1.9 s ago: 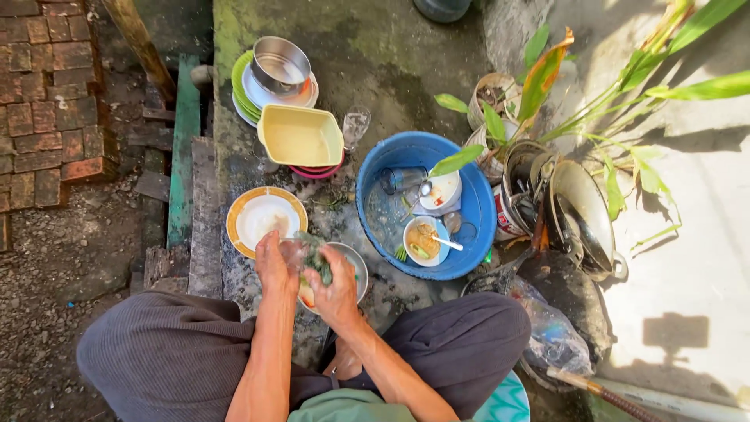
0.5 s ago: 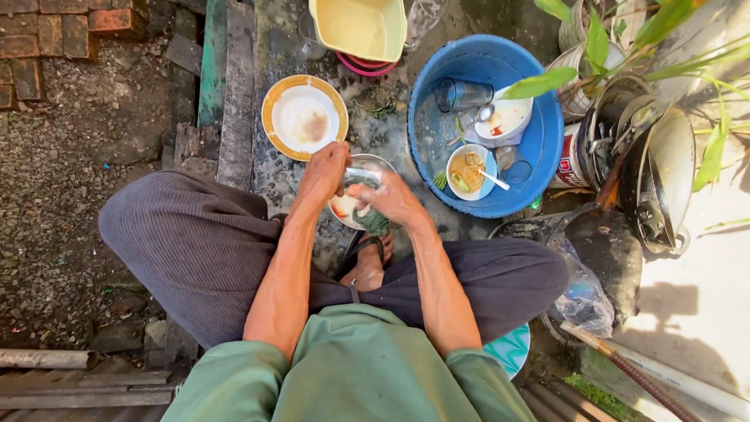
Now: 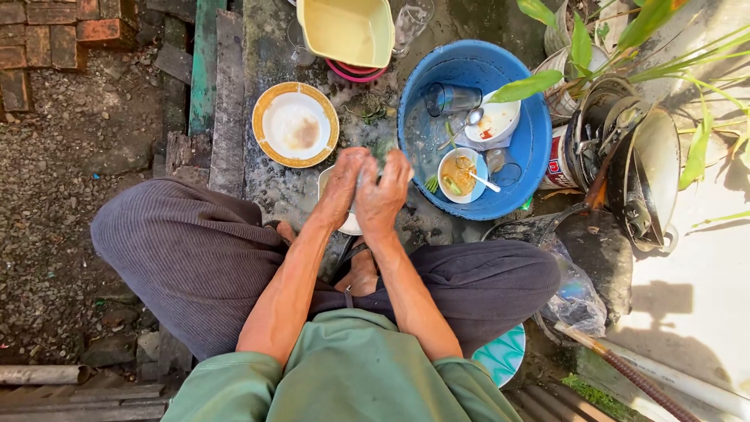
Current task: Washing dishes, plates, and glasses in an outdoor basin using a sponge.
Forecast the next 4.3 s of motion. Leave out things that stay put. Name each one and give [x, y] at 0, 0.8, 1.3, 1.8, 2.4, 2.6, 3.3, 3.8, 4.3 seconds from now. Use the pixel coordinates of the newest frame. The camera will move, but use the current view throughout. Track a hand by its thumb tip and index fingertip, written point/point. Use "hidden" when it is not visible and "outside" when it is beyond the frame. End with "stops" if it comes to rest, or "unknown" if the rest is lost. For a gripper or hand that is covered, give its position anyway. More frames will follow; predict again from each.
small clear drinking glass: [367, 173] [352, 162] [351, 148] [367, 186] [363, 189] [373, 182] [379, 173] [399, 144] [471, 30]
green scouring pad: [372, 203] [348, 171] [367, 206] [387, 177] [358, 224] [372, 210] [399, 169] [399, 190] [392, 187]
left hand: [360, 158]/[368, 153] [338, 139]/[355, 139] [370, 157]/[343, 131] [361, 163]/[360, 152] [347, 151]/[351, 167] [349, 154]/[354, 170] [373, 183]/[362, 161] [396, 191]/[374, 159] [393, 179]/[386, 174]
right hand: [372, 160]/[389, 150] [354, 178]/[353, 158] [402, 153]/[389, 143] [375, 176]/[382, 168] [352, 212]/[347, 180] [367, 188]/[368, 176] [390, 169]/[397, 158] [409, 152]/[405, 142] [484, 41]/[487, 40]

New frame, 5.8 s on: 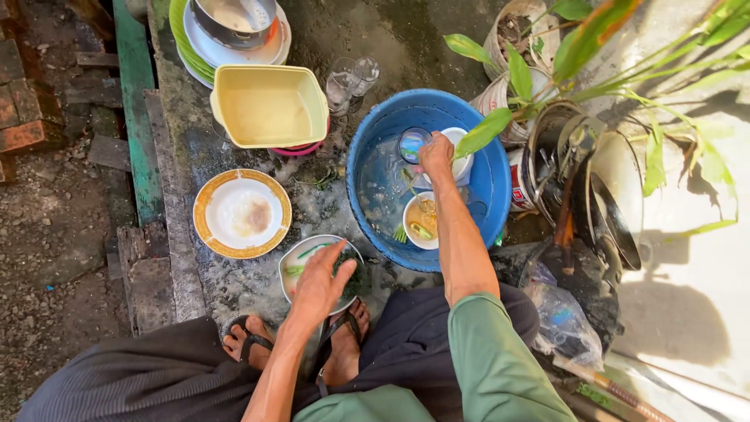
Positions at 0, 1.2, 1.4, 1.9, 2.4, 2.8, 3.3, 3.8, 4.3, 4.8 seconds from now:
tall smoky gray tumbler: [415, 147] [335, 309] [326, 310] [297, 297] [271, 288] [285, 288] [305, 284] [333, 219] [314, 220] [326, 203]
small plastic cup with blue lid: [411, 145] hidden hidden [343, 310] [329, 294] [320, 294] [330, 309] [330, 309] [330, 318] [330, 295]
left hand: [352, 266]/[341, 241] [354, 318]/[317, 280] [353, 314]/[305, 294] [231, 267]/[207, 264] [202, 273]/[185, 269] [213, 269]/[230, 260] [252, 259]/[275, 251] [329, 285]/[310, 275] [330, 293]/[309, 286] [330, 281]/[331, 277]
right hand: [425, 145]/[428, 134] [362, 267]/[326, 263] [355, 273]/[322, 268] [345, 293]/[334, 274] [342, 269]/[321, 267] [339, 276]/[338, 267] [357, 278]/[331, 263] [347, 226]/[346, 203] [333, 223]/[346, 209] [429, 199]/[431, 190]

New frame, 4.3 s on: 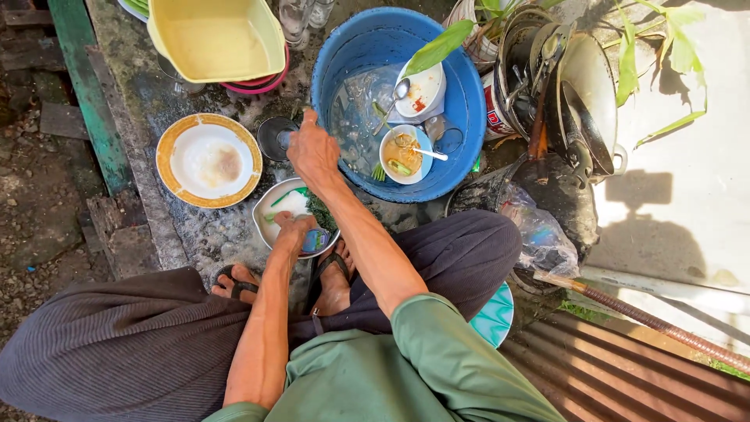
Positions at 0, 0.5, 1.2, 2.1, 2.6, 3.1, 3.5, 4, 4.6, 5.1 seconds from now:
tall smoky gray tumbler: [279, 137] [286, 118] stops
small plastic cup with blue lid: [312, 238] [307, 211] [305, 205] [275, 202] [276, 194] [279, 208] [278, 193] [261, 182] [294, 189] [534, 146]
metal spoon: [396, 100] [396, 100] [373, 91] [351, 168] [318, 219] [301, 222] [316, 218] [396, 141] [366, 145] [342, 149]
left hand: [309, 215]/[289, 214] [305, 199]/[307, 199] [320, 213]/[309, 193] [257, 183]/[258, 180] [257, 176]/[259, 175] [269, 179]/[263, 179] [257, 174]/[243, 165] [277, 175]/[256, 163] [299, 177]/[292, 170] [299, 178]/[267, 144]
right hand: [298, 137]/[309, 123] [397, 113]/[398, 104] [382, 103]/[383, 97] [356, 183]/[332, 156] [321, 200]/[305, 213] [300, 190]/[291, 215] [311, 201]/[298, 222] [381, 149]/[398, 139] [286, 214]/[288, 169] [502, 142]/[544, 141]

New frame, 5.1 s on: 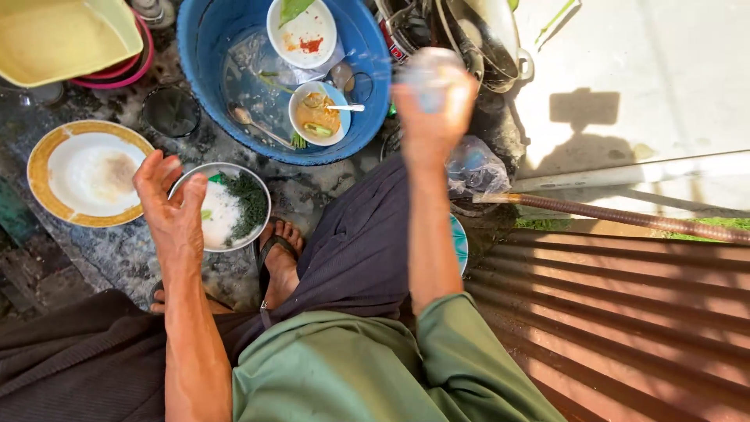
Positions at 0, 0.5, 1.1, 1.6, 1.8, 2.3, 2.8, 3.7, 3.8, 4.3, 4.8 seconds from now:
green scouring pad: [247, 203] [247, 203] [247, 203] [247, 203] [247, 208] [247, 220] [174, 227] [219, 221] [224, 222] [237, 170] [193, 208]
tall smoky gray tumbler: [172, 111] [172, 111] [186, 126] [175, 162] [160, 206] [130, 232] [168, 225] [193, 226] [205, 230] [225, 229] [194, 190]
left hand: [205, 182]/[156, 155] [191, 180]/[161, 167] [186, 194]/[170, 186] [144, 192]/[181, 180] [100, 207]/[120, 194] [66, 230]/[61, 233] [126, 211]/[123, 211] [151, 215]/[153, 213] [165, 219]/[173, 223] [233, 235]/[206, 220] [192, 216]/[179, 185]
right hand: [401, 85]/[440, 72] [484, 140]/[525, 137] [196, 158]/[184, 149] [173, 185]/[170, 178] [204, 224]/[203, 215] [245, 226]/[238, 212] [162, 269]/[171, 211] [196, 259]/[191, 224] [201, 238]/[200, 212] [233, 166]/[232, 145] [196, 221]/[184, 200]

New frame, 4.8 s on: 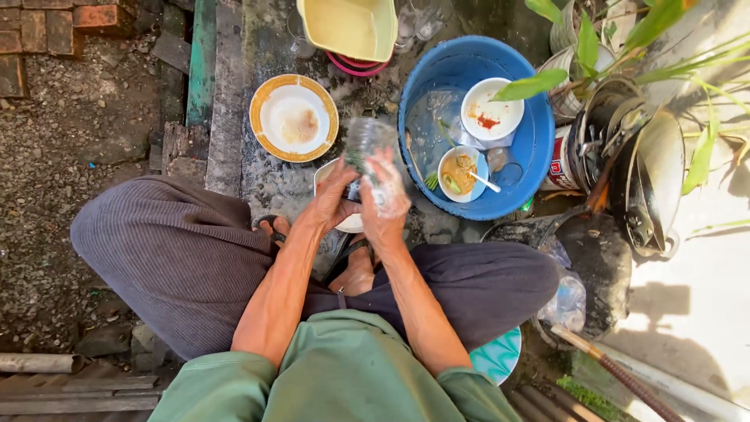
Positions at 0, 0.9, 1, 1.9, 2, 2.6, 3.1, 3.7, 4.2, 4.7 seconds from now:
green scouring pad: [367, 164] [376, 157] [376, 193] [360, 199] [366, 194] [357, 198] [401, 160] [341, 182] [374, 126] [387, 157]
tall smoky gray tumbler: [368, 152] [363, 185] [357, 189] [309, 169] [321, 172] [338, 166] [356, 193] [357, 175] [334, 115] [383, 132]
left hand: [360, 169]/[358, 142] [344, 163]/[359, 159] [341, 153]/[352, 155] [283, 138]/[271, 139] [278, 140]/[270, 141] [313, 139]/[313, 130] [361, 197]/[367, 156] [342, 150]/[357, 137] [346, 101]/[313, 91] [401, 162]/[372, 142]
right hand: [365, 174]/[370, 155] [379, 175]/[379, 156] [371, 179]/[379, 166] [363, 199]/[365, 187] [366, 182]/[371, 173] [356, 168]/[359, 156] [382, 154]/[389, 171] [348, 181]/[349, 158] [373, 137]/[385, 122] [429, 127]/[388, 112]

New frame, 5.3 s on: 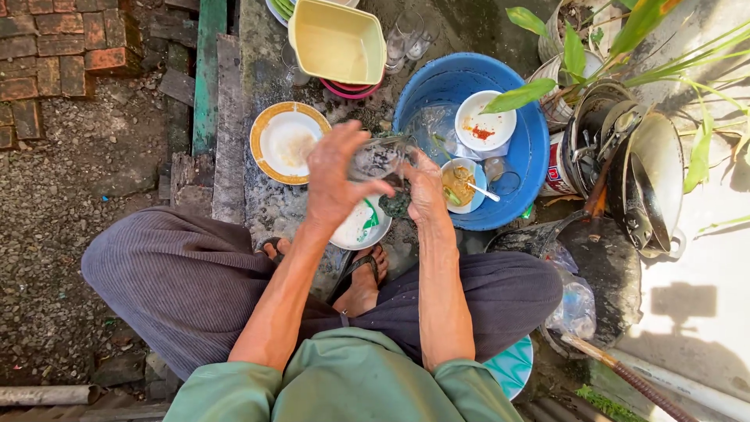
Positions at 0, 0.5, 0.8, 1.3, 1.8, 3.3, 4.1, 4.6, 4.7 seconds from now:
green scouring pad: [400, 202] [438, 127] [362, 166] [359, 175] [454, 51] [368, 173] [364, 195] stops
tall smoky gray tumbler: [377, 158] [356, 156] [360, 166] [347, 172] [441, 45] outside outside hidden hidden
white bowl with red sauce stain: [485, 121] [485, 121] [485, 121] [485, 121] [485, 121] [485, 121] [445, 131] [454, 117] [499, 108]
left hand: [389, 192]/[368, 139] [320, 144]/[328, 148] [318, 141]/[326, 145] [305, 139]/[314, 148] [365, 182]/[356, 163] [345, 159]/[338, 153] [346, 161]/[346, 156] [334, 161]/[338, 154] [331, 164]/[334, 156]
right hand: [394, 164]/[392, 149] [476, 126]/[457, 106] [352, 185]/[356, 156] [338, 208]/[343, 176] [421, 73]/[435, 65] [364, 183]/[384, 162] [467, 126]/[473, 121] [473, 139]/[479, 125] [504, 142]/[512, 128]

